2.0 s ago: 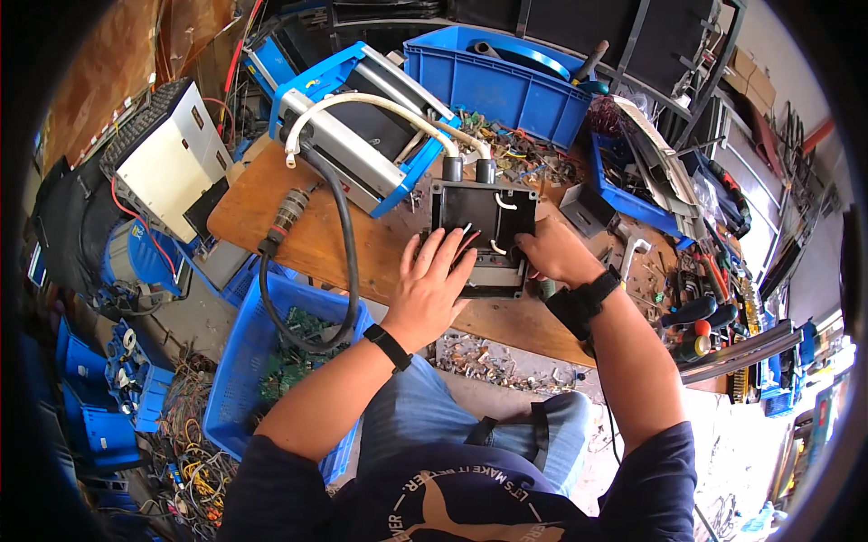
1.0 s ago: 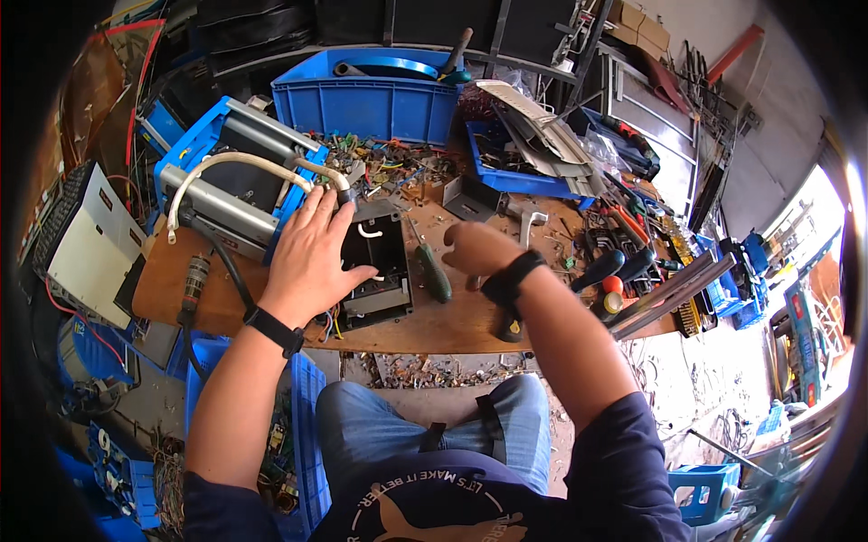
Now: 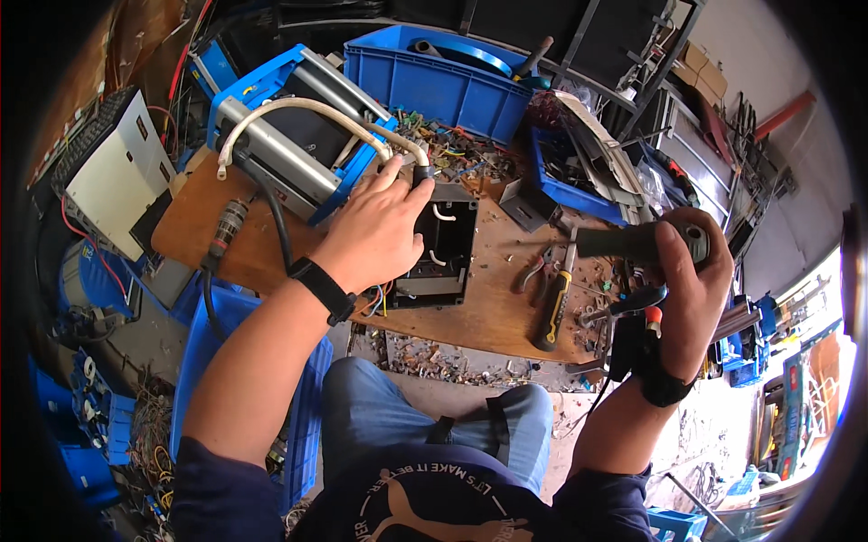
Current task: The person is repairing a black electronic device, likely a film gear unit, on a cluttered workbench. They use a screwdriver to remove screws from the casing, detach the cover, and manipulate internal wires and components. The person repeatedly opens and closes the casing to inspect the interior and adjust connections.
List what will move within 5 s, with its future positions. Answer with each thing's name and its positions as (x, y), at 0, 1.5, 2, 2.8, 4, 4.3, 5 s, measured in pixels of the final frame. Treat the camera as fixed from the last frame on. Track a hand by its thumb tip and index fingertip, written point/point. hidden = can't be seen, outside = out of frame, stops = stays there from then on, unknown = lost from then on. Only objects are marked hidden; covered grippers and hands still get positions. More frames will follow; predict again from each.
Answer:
green-handled screwdriver: (621, 243) (470, 212) (549, 308) (478, 341) (483, 339) (479, 335) (471, 347)
left hand: (410, 232)/(425, 181) (427, 261)/(431, 200) (422, 240)/(425, 181) (412, 237)/(418, 180) (417, 242)/(422, 185) unknown
right hand: (652, 224)/(656, 218) (445, 163)/(460, 149) (560, 336)/(589, 319) (479, 381)/(494, 351) (486, 380)/(499, 347) (485, 378)/(497, 345) (471, 386)/(485, 355)

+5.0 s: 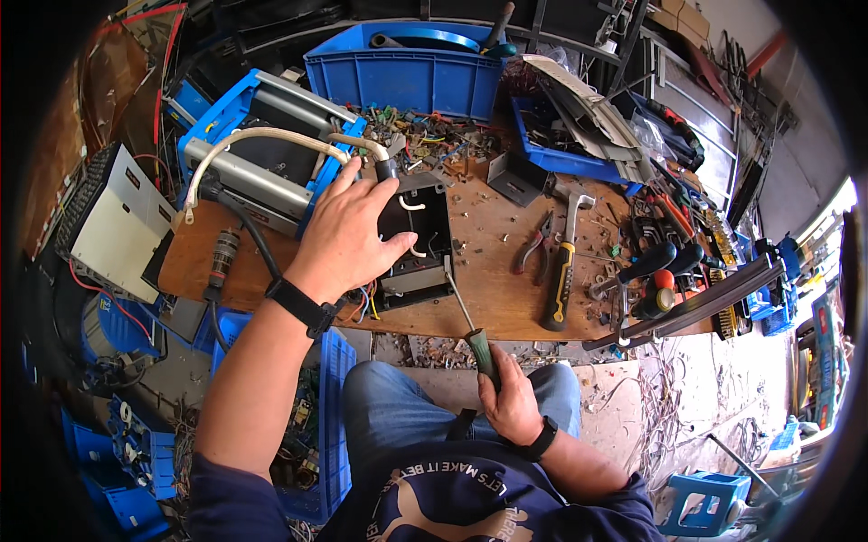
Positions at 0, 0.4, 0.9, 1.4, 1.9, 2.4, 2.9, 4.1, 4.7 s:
black metal device housing with two cream cables: (407, 244) (412, 246) (415, 245) (412, 250) (417, 257) (415, 264) (399, 265) (414, 292) (370, 220)
green-handled screwdriver: (476, 337) (464, 318) (513, 354) (505, 332) (477, 231) hidden hidden hidden hidden
left hand: (402, 239)/(392, 181) (405, 238)/(391, 186) (394, 246)/(386, 192) (384, 260)/(383, 197) (393, 276)/(402, 215) (402, 299)/(409, 243) (334, 294)/(309, 258) (354, 320)/(402, 335) (334, 246)/(380, 256)
right hand: (482, 378)/(493, 344) (476, 365)/(485, 325) (521, 394)/(530, 361) (516, 375)/(525, 337) (488, 246)/(493, 243) (423, 213)/(442, 188) (409, 210)/(418, 195) (530, 75)/(513, 91) outside/(432, 35)

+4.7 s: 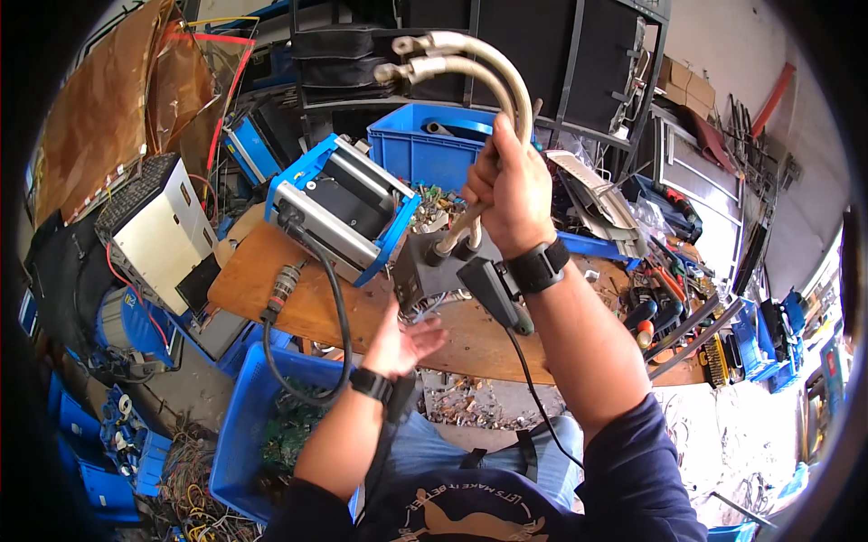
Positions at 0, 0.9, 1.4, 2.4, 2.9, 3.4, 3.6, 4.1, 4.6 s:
black metal device housing with two cream cables: (445, 271) (477, 322) (471, 322) (468, 314) (462, 271) (459, 302) (458, 299) (437, 311) (431, 246)
left hand: (389, 295)/(423, 309) (447, 327)/(464, 342) (464, 332)/(460, 334) (437, 315)/(447, 326) (427, 274)/(433, 272) (426, 295)/(435, 310) (419, 290)/(429, 305) (406, 311)/(420, 323) (378, 257)/(400, 272)
right hand: (500, 120)/(494, 158) (560, 289)/(544, 316) (536, 314)/(527, 320) (513, 325)/(499, 334) (521, 291)/(499, 289) (503, 303)/(498, 311) (496, 305)/(492, 313) (471, 333)/(465, 332) (478, 273)/(484, 257)

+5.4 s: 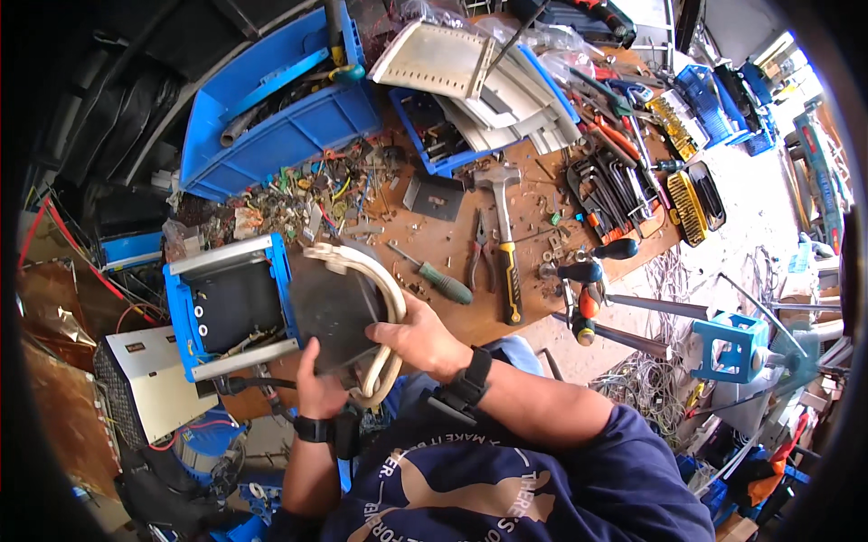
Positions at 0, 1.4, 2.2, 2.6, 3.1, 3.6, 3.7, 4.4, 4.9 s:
black metal device housing with two cream cables: (335, 312) (360, 304) (341, 298) (309, 294) (355, 296) (350, 282) (355, 278) (350, 252) (352, 238)
left hand: (310, 337)/(339, 324) (328, 317)/(353, 318) (313, 313)/(340, 309) (278, 336)/(306, 316) (321, 299)/(346, 296) (302, 279)/(301, 277) (304, 273)/(300, 259) (285, 197)/(305, 222) (283, 176)/(303, 208)
right hand: (368, 330)/(368, 298) (384, 310)/(384, 308) (370, 297)/(369, 294) (349, 320)/(350, 277) (384, 285)/(379, 295) (362, 211)/(363, 224) (356, 196)/(356, 207) (311, 223)/(329, 185) (410, 267)/(416, 249)

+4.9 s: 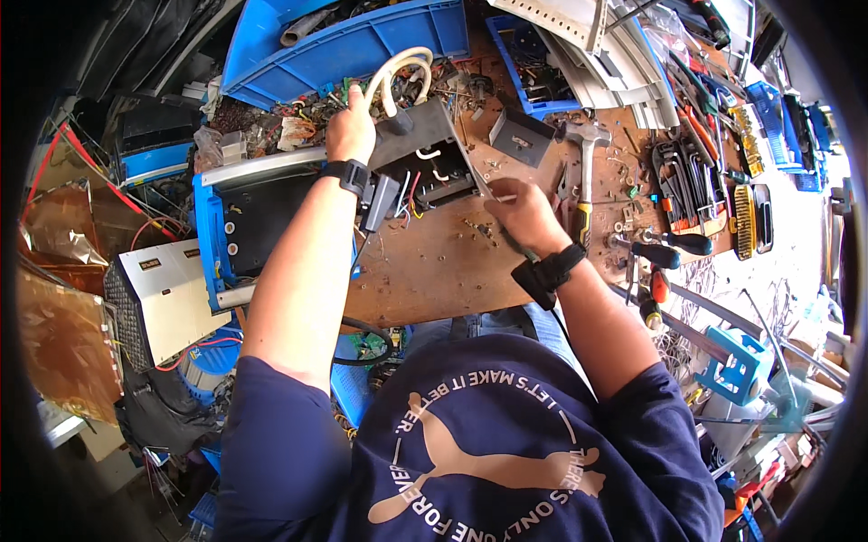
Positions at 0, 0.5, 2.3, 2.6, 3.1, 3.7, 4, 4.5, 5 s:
black metal device housing with two cream cables: (420, 163) (419, 158) (416, 155) (412, 153) (414, 152) (410, 152) (412, 151) (418, 153) (430, 203)
left hand: (353, 84)/(368, 123) (350, 77)/(369, 117) (359, 77)/(370, 114) (354, 75)/(368, 113) (359, 72)/(369, 109) (352, 72)/(370, 101) (326, 105)/(352, 116) (392, 129)/(383, 115) (401, 149)/(392, 169)
right hand: (484, 205)/(490, 187) (454, 193)/(475, 156) (451, 187)/(464, 124) (448, 186)/(458, 120) (449, 186)/(461, 122) (447, 183)/(455, 120) (449, 180)/(455, 124) (451, 185)/(447, 140) (457, 237)/(451, 198)

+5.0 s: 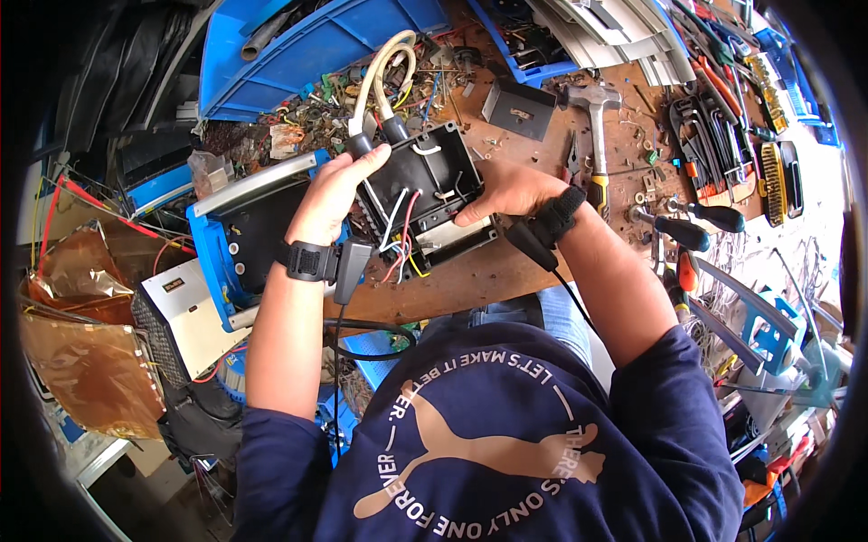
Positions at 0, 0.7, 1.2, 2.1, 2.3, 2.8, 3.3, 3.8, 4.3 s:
black metal device housing with two cream cables: (427, 196) (429, 212) (433, 215) (426, 208) stops
green-handled screwdriver: (496, 217) (496, 217) (496, 217) (496, 217) (496, 217) (496, 217) (496, 217) (496, 217) (521, 196)
left hand: (383, 145)/(381, 165) (396, 174)/(392, 176) (402, 175)/(392, 179) (391, 160)/(387, 182) (389, 162)/(387, 178) (387, 164)/(384, 179) (389, 162)/(387, 179) (387, 162)/(386, 181) (383, 167)/(387, 183)
right hand: (461, 229)/(452, 186) (464, 242)/(451, 202) (466, 241)/(464, 191) (502, 236)/(500, 227) (519, 258)/(519, 249) (531, 268)/(530, 256) (517, 261)/(516, 247) (522, 260)/(520, 250) (537, 250)/(537, 222)

